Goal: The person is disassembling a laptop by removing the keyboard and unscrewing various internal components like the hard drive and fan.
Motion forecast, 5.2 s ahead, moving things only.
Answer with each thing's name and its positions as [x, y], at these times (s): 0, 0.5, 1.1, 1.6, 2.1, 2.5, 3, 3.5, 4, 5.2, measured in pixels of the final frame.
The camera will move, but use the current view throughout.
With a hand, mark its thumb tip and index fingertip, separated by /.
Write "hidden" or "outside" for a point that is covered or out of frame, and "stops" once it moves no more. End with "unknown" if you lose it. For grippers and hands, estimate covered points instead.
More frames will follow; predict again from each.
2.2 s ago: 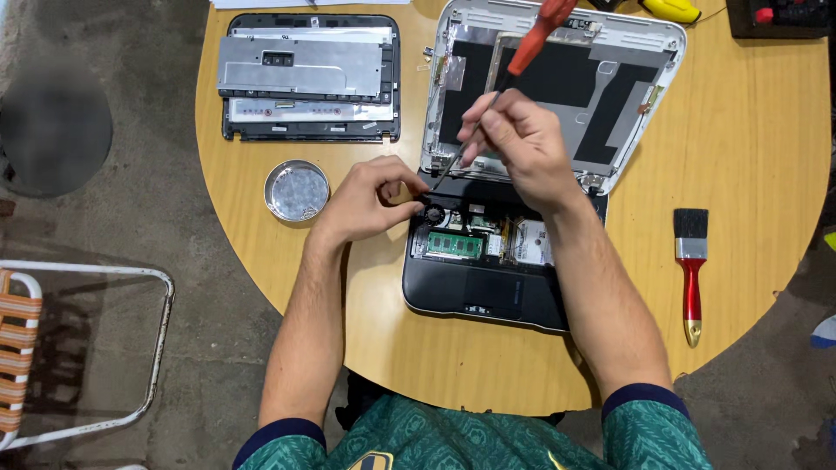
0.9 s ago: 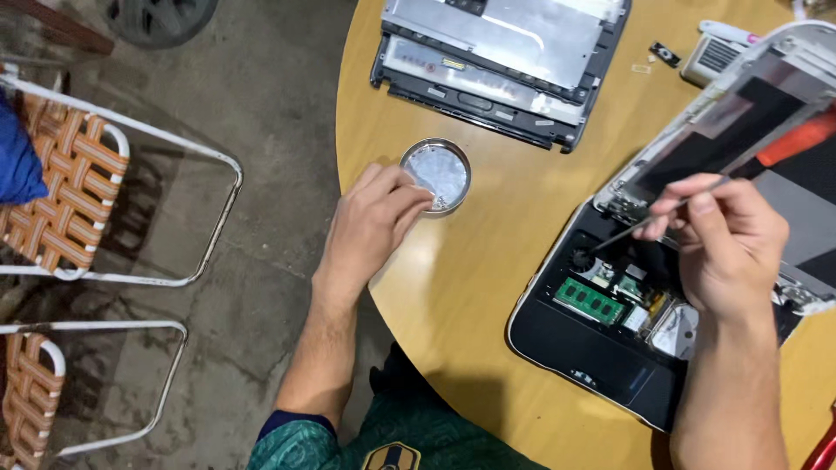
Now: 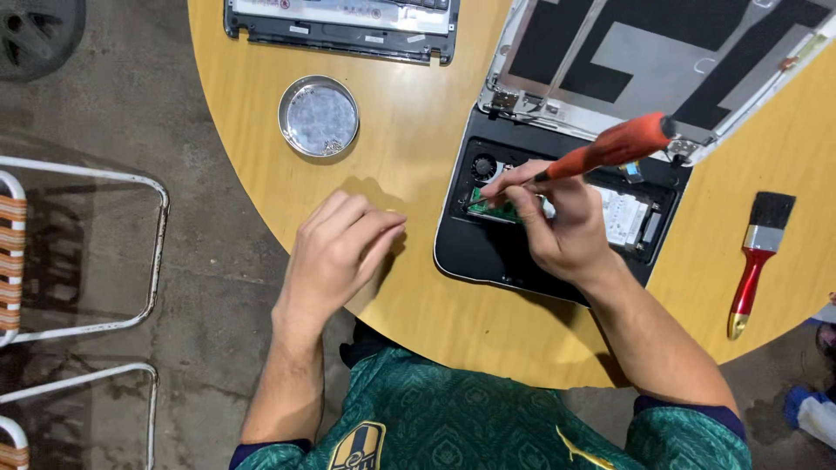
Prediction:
long screwdriver with red-orange handle: [575, 163] [503, 200] [509, 207] [495, 181] [481, 202] [480, 202] [496, 187] [506, 194] [579, 144] [625, 133]
left hand: [400, 226]/[400, 220] [469, 253]/[477, 199] [527, 235]/[530, 215] [506, 234]/[492, 225] [518, 230]/[483, 234] [501, 229]/[473, 234] [498, 224]/[496, 223] [512, 222]/[488, 221] [454, 209]/[447, 204] [398, 184]/[396, 177]
right hand: [507, 186]/[507, 178] [480, 222]/[473, 218] [481, 224]/[490, 232] [477, 212]/[476, 224] [475, 216]/[480, 229] [467, 221]/[471, 211] [478, 214]/[474, 220] [469, 220]/[476, 220] [496, 203]/[492, 178] [520, 192]/[525, 168]

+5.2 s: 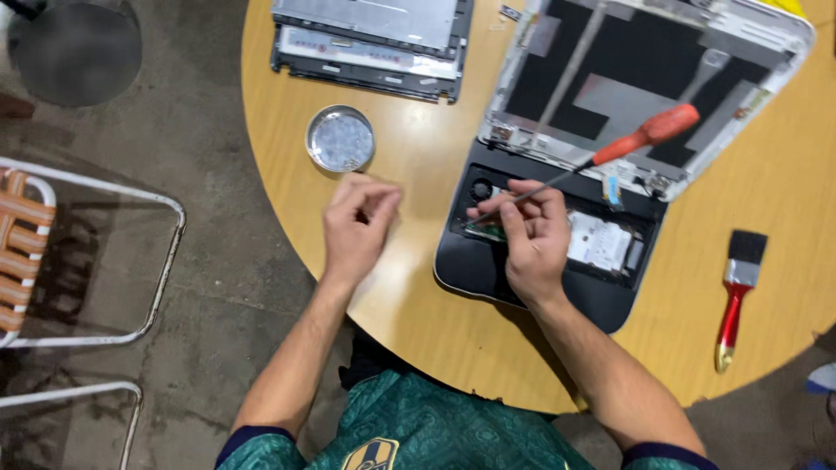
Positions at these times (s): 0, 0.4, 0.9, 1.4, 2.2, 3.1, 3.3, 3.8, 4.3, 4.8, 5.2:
long screwdriver with red-orange handle: [598, 158] [589, 159] [662, 179] [745, 247] [603, 241] [593, 234] [607, 235] [579, 240] [586, 225] [570, 225] [593, 212]
left hand: [402, 195]/[401, 188] [342, 160]/[336, 155] [349, 162]/[346, 156] [389, 193]/[390, 194] [605, 257]/[626, 199] [638, 249]/[606, 247] [642, 262]/[646, 243] [616, 256]/[602, 258] [573, 251]/[587, 254] [593, 235]/[566, 243] [593, 250]/[597, 251]
right hand: [509, 206]/[514, 186] [502, 208]/[506, 191] [557, 209]/[566, 197] [631, 243]/[646, 237] [552, 245]/[557, 234] [548, 247]/[562, 259] [551, 251]/[561, 268] [547, 254]/[553, 269] [556, 253]/[552, 251] [539, 248]/[552, 257] [560, 242]/[570, 256]

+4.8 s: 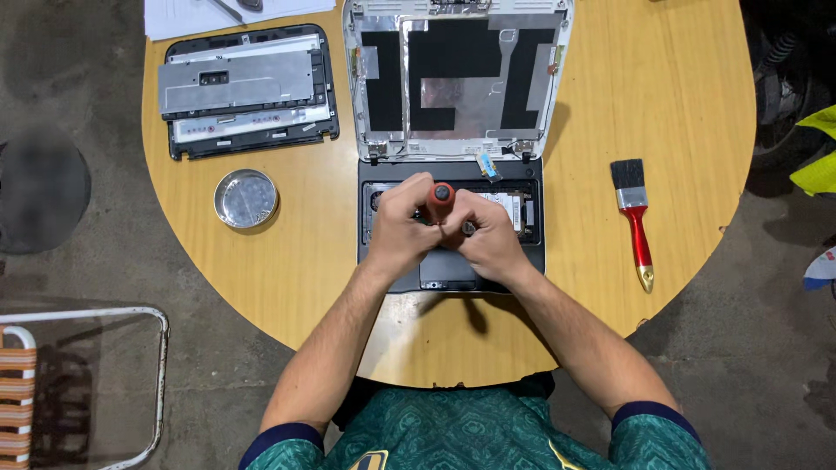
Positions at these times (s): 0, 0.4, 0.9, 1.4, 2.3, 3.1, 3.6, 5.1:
long screwdriver with red-orange handle: [440, 202] [451, 185] [432, 192] [449, 190] [555, 135] [537, 142] [543, 144] [611, 155]
left hand: [457, 204]/[434, 217] [454, 215]/[456, 215] [448, 225]/[436, 217] [448, 218]/[451, 217] [434, 229]/[432, 217] [443, 227]/[437, 219] [297, 229]/[292, 219] [345, 239]/[346, 232]
right hand: [430, 231]/[442, 234] [444, 219]/[456, 229] [430, 233]/[436, 224] [442, 225]/[442, 228] [487, 180]/[487, 175] [479, 186]/[479, 180] [485, 190]/[487, 183] [540, 185]/[548, 184]

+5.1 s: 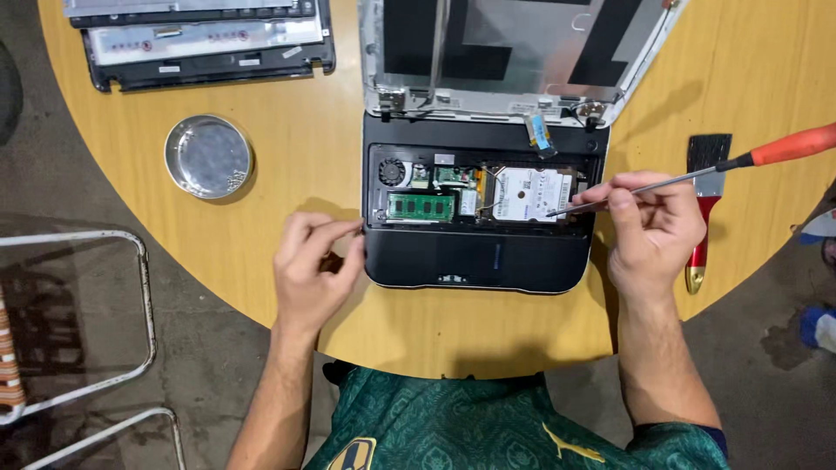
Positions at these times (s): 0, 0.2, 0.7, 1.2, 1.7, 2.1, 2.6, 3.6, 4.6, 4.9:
long screwdriver with red-orange handle: [734, 163] [711, 163] [619, 204] [553, 236] [559, 222] [539, 214] [541, 217] [526, 222] [547, 246] [535, 245]
left hand: [348, 230]/[348, 222] [375, 228]/[372, 212] [365, 221]/[372, 210] [361, 225]/[369, 217] [546, 269]/[580, 223] [555, 282]/[562, 250] [528, 258]/[533, 261] [529, 259]/[528, 261] [528, 265]/[522, 260] [526, 268]/[507, 260]
right hand: [615, 187]/[624, 183] [595, 190]/[602, 184] [506, 215]/[514, 208] [481, 226]/[481, 224] [512, 244]/[504, 237] [493, 236]/[489, 243] [504, 230]/[502, 245] [490, 228]/[497, 226] [486, 242]/[498, 247] [489, 241]/[506, 251]

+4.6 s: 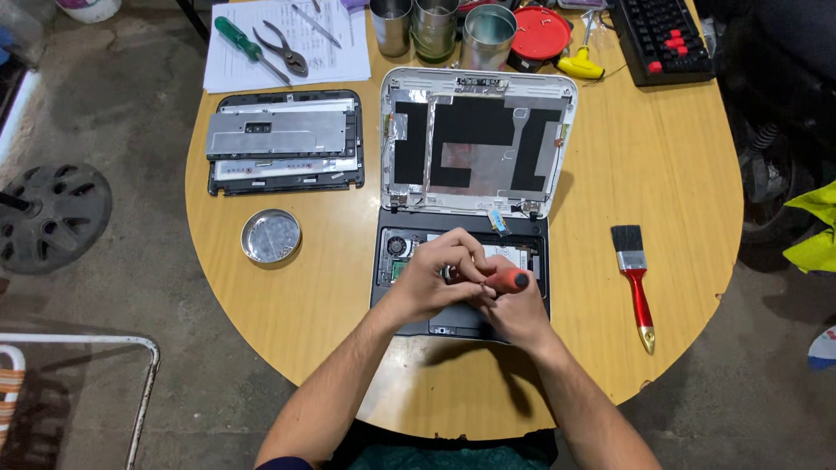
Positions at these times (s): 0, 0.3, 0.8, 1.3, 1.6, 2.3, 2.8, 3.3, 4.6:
long screwdriver with red-orange handle: [503, 281] [495, 280] [496, 276] [563, 215] [594, 213] [587, 212] [588, 212] [556, 232] [538, 253]
left hand: [488, 287]/[483, 281] [487, 291]/[473, 282] [486, 288]/[484, 284] [462, 250]/[464, 240] [477, 292]/[480, 274] [475, 284]/[470, 269] [458, 276]/[458, 272] [267, 258]/[260, 257] [270, 242]/[258, 236]
right hand: [464, 288]/[472, 290] [465, 285]/[478, 293] [467, 288]/[469, 284] [496, 257]/[498, 249] [532, 248]/[534, 241] [530, 248]/[532, 238] [532, 249]/[535, 240] [525, 251]/[530, 244] [522, 253]/[529, 248]

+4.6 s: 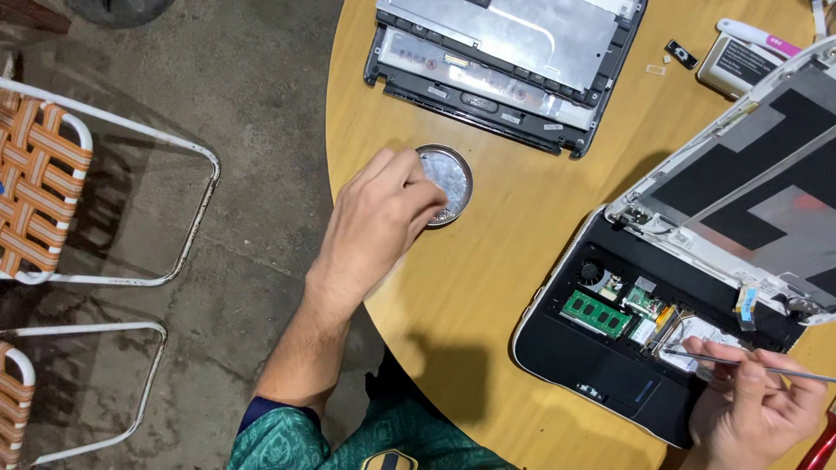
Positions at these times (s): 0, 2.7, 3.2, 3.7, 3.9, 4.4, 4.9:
long screwdriver with red-orange handle: [784, 372] [804, 384] outside outside outside outside [829, 325]
left hand: [442, 202]/[433, 194] [328, 438]/outside [634, 418]/[637, 417] [644, 378]/[653, 383] [721, 397]/[743, 400] outside outside
right hand: [756, 356]/[767, 352] [760, 367]/[774, 369] [794, 354]/[799, 343] [779, 339]/[789, 333] [759, 331]/[771, 328] [752, 343]/[749, 357] [749, 340]/[759, 361]

